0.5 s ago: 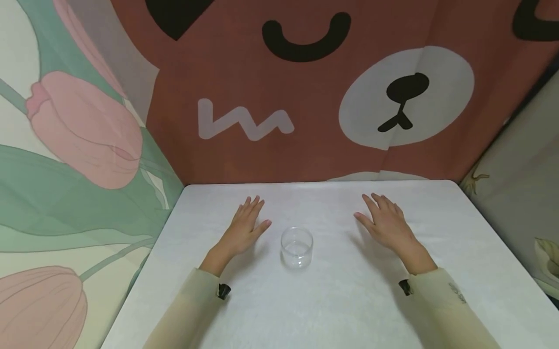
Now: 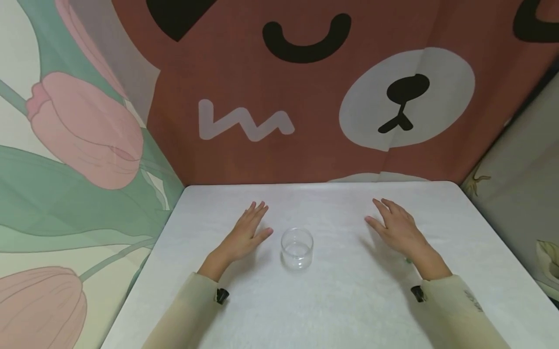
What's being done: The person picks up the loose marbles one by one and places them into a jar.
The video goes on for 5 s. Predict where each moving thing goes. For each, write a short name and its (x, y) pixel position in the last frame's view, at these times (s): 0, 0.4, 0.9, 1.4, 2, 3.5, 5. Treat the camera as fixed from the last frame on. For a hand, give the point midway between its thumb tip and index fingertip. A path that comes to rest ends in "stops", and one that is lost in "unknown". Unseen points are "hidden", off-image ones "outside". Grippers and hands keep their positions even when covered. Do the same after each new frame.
right hand: (373, 208) (382, 213) (395, 218) (404, 223) (418, 232) (417, 246) (419, 241)

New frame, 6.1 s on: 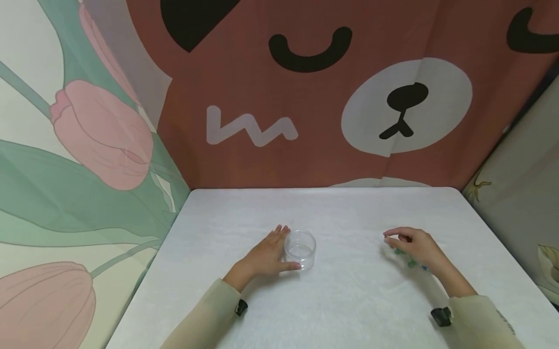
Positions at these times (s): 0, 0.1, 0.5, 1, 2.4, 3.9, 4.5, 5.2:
red glass marble: (386, 237) (382, 236) (371, 235) (355, 232) (310, 237) (304, 250) stops
right hand: (388, 238) (385, 237) (373, 235) (358, 233) (312, 239) (305, 236) (317, 235) (341, 235)

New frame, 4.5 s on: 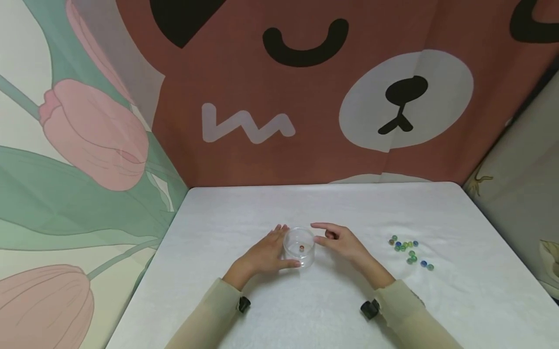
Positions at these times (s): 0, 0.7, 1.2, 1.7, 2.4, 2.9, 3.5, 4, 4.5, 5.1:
right hand: (315, 233) (339, 233) (355, 234) (371, 238) (401, 245) (418, 252) (432, 258) (433, 262) (430, 264) (430, 267)

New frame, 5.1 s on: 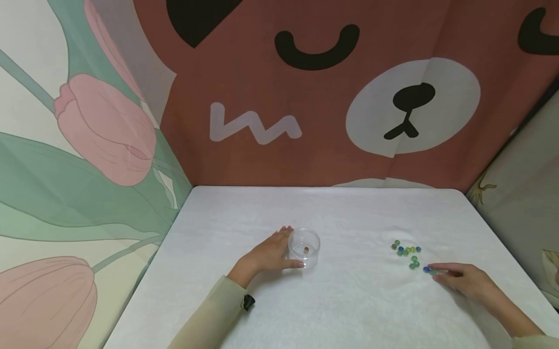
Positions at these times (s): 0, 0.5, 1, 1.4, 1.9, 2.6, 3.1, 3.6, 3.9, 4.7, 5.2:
pale gray-green glass marble: (434, 272) (434, 271) (431, 268) (419, 267) (408, 266) (389, 258) (378, 256) (371, 254) (367, 253) (351, 248) (341, 246)
right hand: (433, 272) (433, 272) (430, 268) (420, 265) (409, 264) (391, 260) (381, 256) (373, 254) (369, 254) (352, 249) (342, 248)

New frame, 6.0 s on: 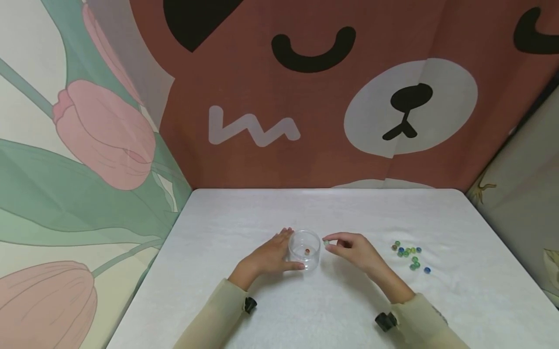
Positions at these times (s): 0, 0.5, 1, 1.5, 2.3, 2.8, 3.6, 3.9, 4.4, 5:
pale gray-green glass marble: (327, 242) (317, 242) (310, 244) (309, 245) (307, 251) stops
right hand: (328, 246) (318, 244) (312, 246) (309, 247) (310, 244) (313, 241) (330, 238) (337, 238) (344, 239) (358, 244)

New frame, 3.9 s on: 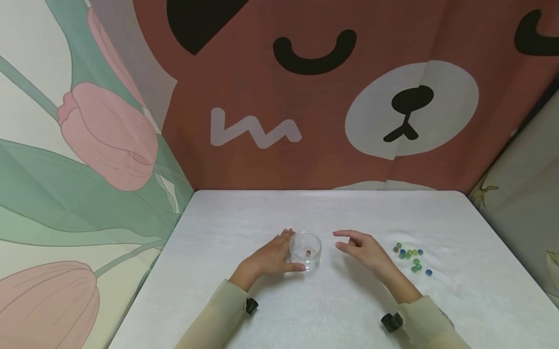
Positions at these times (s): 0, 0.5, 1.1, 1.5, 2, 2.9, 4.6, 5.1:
right hand: (338, 240) (345, 241) (359, 245) (367, 248) (381, 252) (406, 261) (426, 271) (427, 274)

